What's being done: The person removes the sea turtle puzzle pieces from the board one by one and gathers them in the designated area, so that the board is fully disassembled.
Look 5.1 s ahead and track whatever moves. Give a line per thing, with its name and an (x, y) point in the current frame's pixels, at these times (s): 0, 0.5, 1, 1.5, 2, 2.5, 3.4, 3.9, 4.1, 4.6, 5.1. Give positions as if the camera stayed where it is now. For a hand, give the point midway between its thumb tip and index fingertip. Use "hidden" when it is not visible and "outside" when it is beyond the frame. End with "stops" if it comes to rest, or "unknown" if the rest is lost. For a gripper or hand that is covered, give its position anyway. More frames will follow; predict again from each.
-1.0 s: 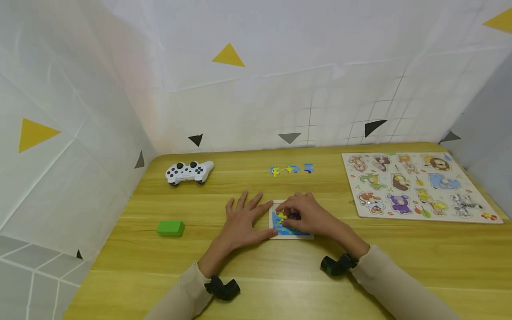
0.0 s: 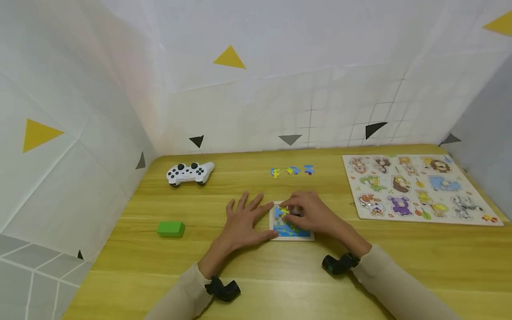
blue and yellow puzzle piece: (282, 212) (282, 195) (279, 189) (277, 187) stops
right hand: (286, 213) (288, 196) (286, 189) (283, 186) (284, 185) (287, 184) (293, 218) stops

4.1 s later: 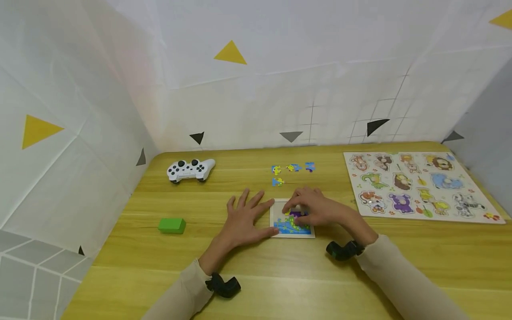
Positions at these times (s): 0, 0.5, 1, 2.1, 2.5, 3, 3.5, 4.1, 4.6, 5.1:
green, yellow and purple puzzle piece: (292, 216) (292, 215) (292, 215) (293, 213) (293, 207) (295, 194) (296, 186) (295, 182) stops
right hand: (294, 218) (294, 218) (294, 217) (294, 216) (296, 207) (300, 194) (300, 186) (299, 182) stops

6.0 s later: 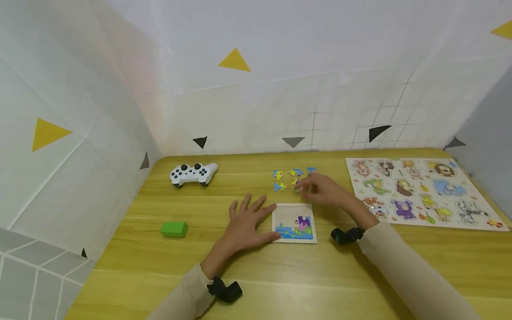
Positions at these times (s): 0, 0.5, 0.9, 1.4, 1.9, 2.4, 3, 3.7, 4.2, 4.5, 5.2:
purple and pink puzzle piece: (304, 220) (304, 220) (304, 220) (304, 220) (304, 222) (304, 221) (304, 221) (306, 214) (315, 199) (317, 193) (315, 186)
right hand: (303, 193) (305, 216) (305, 223) (305, 224) (306, 224) (306, 224) (306, 224) (308, 216) (319, 201) (320, 195) (318, 188)

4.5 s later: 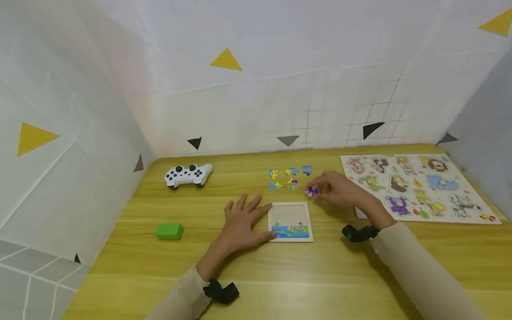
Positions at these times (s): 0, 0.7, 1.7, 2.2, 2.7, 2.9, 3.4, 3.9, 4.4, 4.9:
purple and pink puzzle piece: (312, 191) (311, 185) stops
right hand: (315, 194) (314, 187) (312, 183) (311, 183) (310, 182) (307, 185) (295, 213) (284, 232) (285, 234) (285, 237)

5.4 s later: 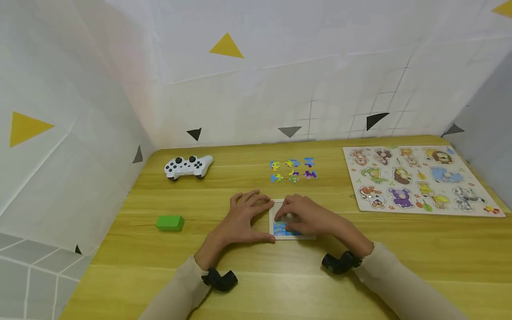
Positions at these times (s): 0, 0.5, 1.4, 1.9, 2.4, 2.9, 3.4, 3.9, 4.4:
blue corner puzzle piece: (279, 228) (279, 228) (280, 224) (284, 202) (281, 191) (279, 194) stops
right hand: (286, 225) (285, 225) (285, 221) (291, 197) (286, 186) (283, 188) stops

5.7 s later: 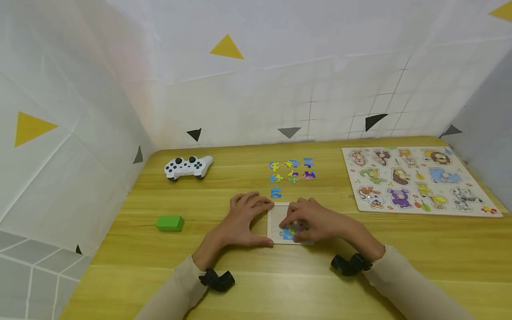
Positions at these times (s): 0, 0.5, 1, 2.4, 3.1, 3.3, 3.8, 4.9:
blue puzzle piece with green spots: (289, 235) (289, 235) (289, 234) (294, 214) (295, 194) (294, 195) (292, 195) (290, 191)
right hand: (293, 235) (294, 231) (294, 231) (298, 212) (300, 190) (298, 191) (297, 196) (296, 189)

